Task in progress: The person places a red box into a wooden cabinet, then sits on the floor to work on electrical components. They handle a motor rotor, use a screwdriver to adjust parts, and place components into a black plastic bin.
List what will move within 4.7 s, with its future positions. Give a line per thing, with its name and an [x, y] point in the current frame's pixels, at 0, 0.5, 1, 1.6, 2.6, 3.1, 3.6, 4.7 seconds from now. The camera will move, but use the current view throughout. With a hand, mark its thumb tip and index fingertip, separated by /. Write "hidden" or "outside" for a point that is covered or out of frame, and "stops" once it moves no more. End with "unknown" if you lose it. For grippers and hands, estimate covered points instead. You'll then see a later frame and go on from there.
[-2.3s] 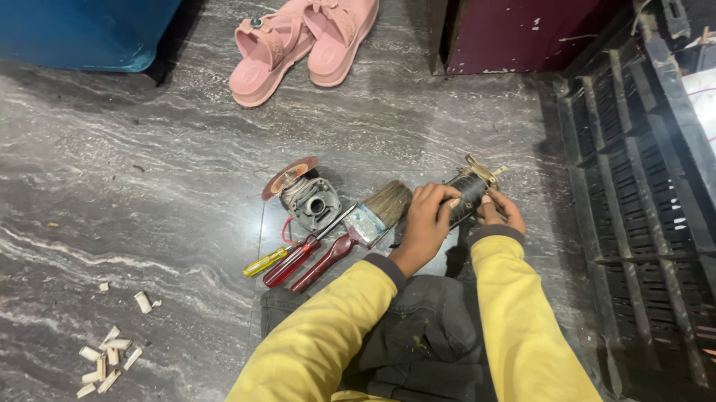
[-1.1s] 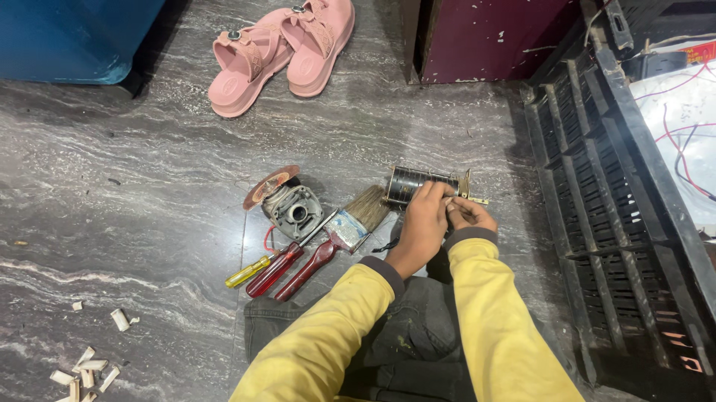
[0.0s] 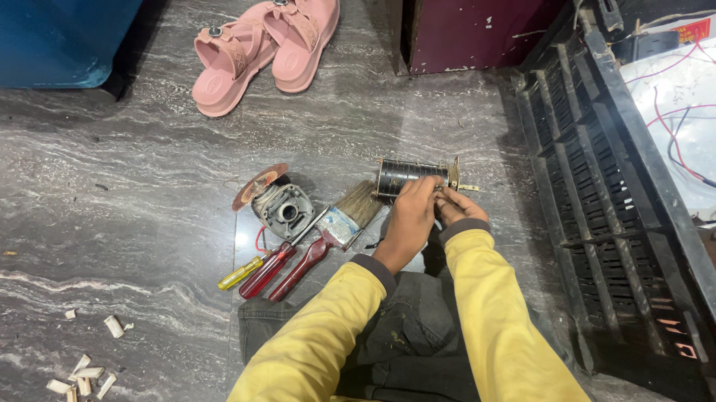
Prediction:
left hand: [433, 194]/[441, 181] [435, 191]/[438, 182] [437, 192]/[436, 180] [436, 188]/[434, 176] [435, 194]/[445, 179] [437, 186]/[440, 176] [437, 187]/[439, 166] [438, 189]/[438, 173]

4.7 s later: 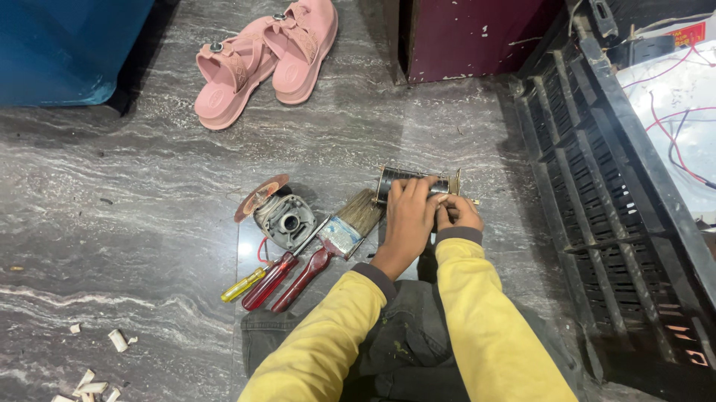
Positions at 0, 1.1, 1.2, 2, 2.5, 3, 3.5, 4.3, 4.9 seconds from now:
black cylindrical rotary switch with bare metal shaft: [417, 188] [415, 189] [415, 188] [417, 192] [418, 193] [414, 198] [420, 202] outside outside
left hand: [438, 196]/[438, 181] [443, 201]/[445, 183] [444, 202]/[447, 184] [474, 191]/[466, 172] [656, 150]/[660, 116] [421, 243]/[430, 175] [409, 231]/[426, 181] [674, 52]/outside [613, 90]/[627, 35]
right hand: [441, 207]/[443, 198] [449, 207]/[444, 206] [449, 208]/[443, 207] [471, 200]/[471, 204] [645, 160]/[652, 165] [609, 167]/[604, 159] [588, 168]/[587, 164] [572, 187]/[569, 172] [566, 187]/[566, 177]

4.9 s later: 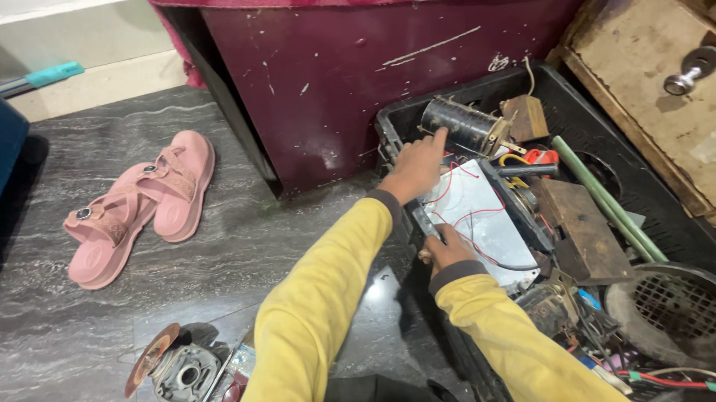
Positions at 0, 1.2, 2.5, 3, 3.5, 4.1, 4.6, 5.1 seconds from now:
silver metal plate box with red wires: [479, 226] [487, 228] [496, 231] [495, 230] [486, 229] stops
left hand: [445, 170]/[439, 130] [464, 188]/[468, 141] [472, 182]/[466, 146] [472, 174]/[475, 142] [449, 171]/[458, 133] [455, 174]/[434, 125] [463, 170]/[427, 113] [469, 160]/[423, 111]
right hand: [433, 257]/[429, 249] [431, 254]/[428, 244] [424, 254]/[425, 249] [429, 253]/[426, 246] [425, 247]/[429, 244] stops

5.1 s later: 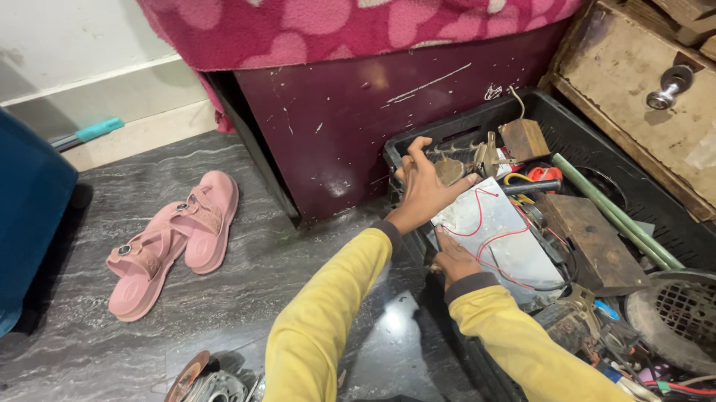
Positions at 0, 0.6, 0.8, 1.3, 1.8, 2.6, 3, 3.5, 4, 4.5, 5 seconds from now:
black rotary switch with copper terminals and knob: [445, 172] [447, 172] [442, 178] [436, 179] [429, 180] [445, 176] [449, 156] [385, 194] [341, 262] [380, 297] [377, 314]
left hand: [475, 181]/[427, 139] [475, 179]/[426, 146] [471, 187]/[424, 152] [477, 195]/[486, 150] [483, 198]/[489, 151] [480, 192]/[445, 140] [485, 174]/[440, 102] [386, 179]/[317, 159] [359, 253]/[312, 220] [367, 289]/[323, 275] [367, 326]/[330, 289]
right hand: [441, 267]/[440, 265] [443, 270]/[438, 268] [439, 270]/[438, 268] [445, 266]/[441, 262] [447, 265]/[442, 261] [444, 264]/[437, 261] [443, 264]/[434, 260] [445, 252]/[439, 253] [451, 249]/[445, 248] [455, 244]/[453, 243] [456, 247]/[453, 246]

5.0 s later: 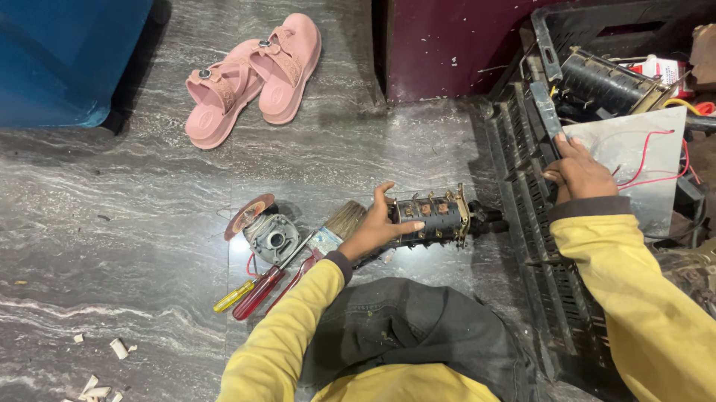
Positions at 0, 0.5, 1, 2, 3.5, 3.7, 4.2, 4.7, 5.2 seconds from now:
black rotary switch with copper terminals and knob: [432, 218] [430, 219] [445, 204] [448, 201] stops
left hand: [420, 225]/[391, 181] [418, 217]/[383, 181] [433, 202]/[396, 173] [436, 229]/[432, 208] [433, 215]/[426, 198] [431, 213]/[422, 198] [428, 214]/[420, 201] [428, 213]/[418, 200] [426, 217]/[424, 203]
right hand: [556, 173]/[553, 170] [557, 174]/[551, 170] [569, 181]/[563, 171] [443, 228]/[445, 221] [428, 224]/[443, 201] [435, 224]/[442, 204] stops

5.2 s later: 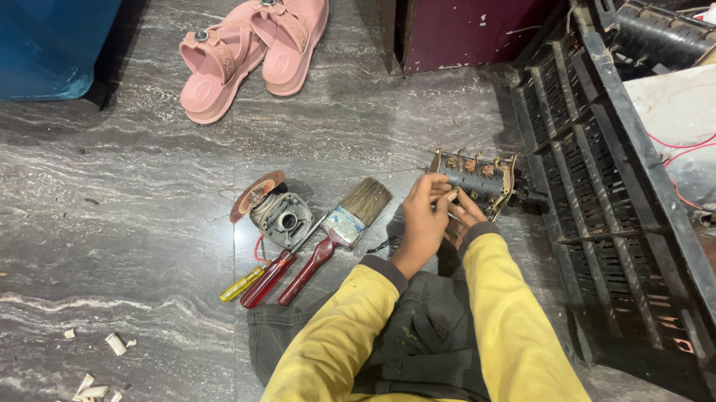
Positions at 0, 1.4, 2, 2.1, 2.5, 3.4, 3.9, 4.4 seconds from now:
left hand: [447, 194]/[445, 179] [448, 192]/[448, 178] [448, 189]/[447, 173] [449, 190]/[447, 173] [448, 193]/[449, 172] [444, 194]/[444, 164] [446, 195]/[445, 166] [444, 196]/[445, 171]
right hand: [455, 208]/[455, 188] [451, 198]/[457, 182] [452, 197]/[455, 185] [452, 198]/[457, 185] [454, 199]/[459, 188] [450, 196]/[455, 187] stops

